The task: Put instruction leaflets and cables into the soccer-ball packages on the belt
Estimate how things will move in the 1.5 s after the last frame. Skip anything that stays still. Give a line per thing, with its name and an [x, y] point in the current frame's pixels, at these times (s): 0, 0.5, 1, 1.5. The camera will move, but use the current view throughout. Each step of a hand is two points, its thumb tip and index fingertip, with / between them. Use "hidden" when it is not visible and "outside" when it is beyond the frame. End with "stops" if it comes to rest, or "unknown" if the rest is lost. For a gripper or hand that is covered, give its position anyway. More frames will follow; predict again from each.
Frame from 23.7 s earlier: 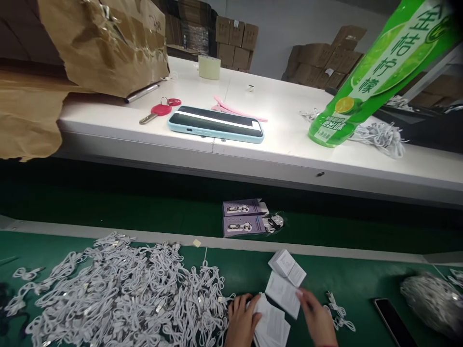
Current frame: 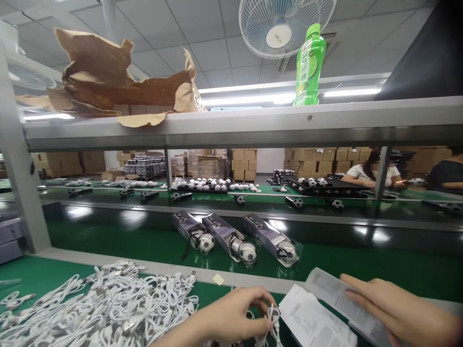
white folded instruction leaflet: [340, 300] [331, 274] [269, 234] [266, 244]
coiled white cable: [273, 322] [278, 267] [278, 267] [295, 267]
left hand: [273, 328]/[278, 311] [257, 258]/[257, 259] [248, 239]/[257, 235] [293, 280]/[292, 278]
right hand: [353, 291]/[343, 282] [347, 276]/[334, 269] [294, 240]/[277, 237] [281, 253]/[270, 252]

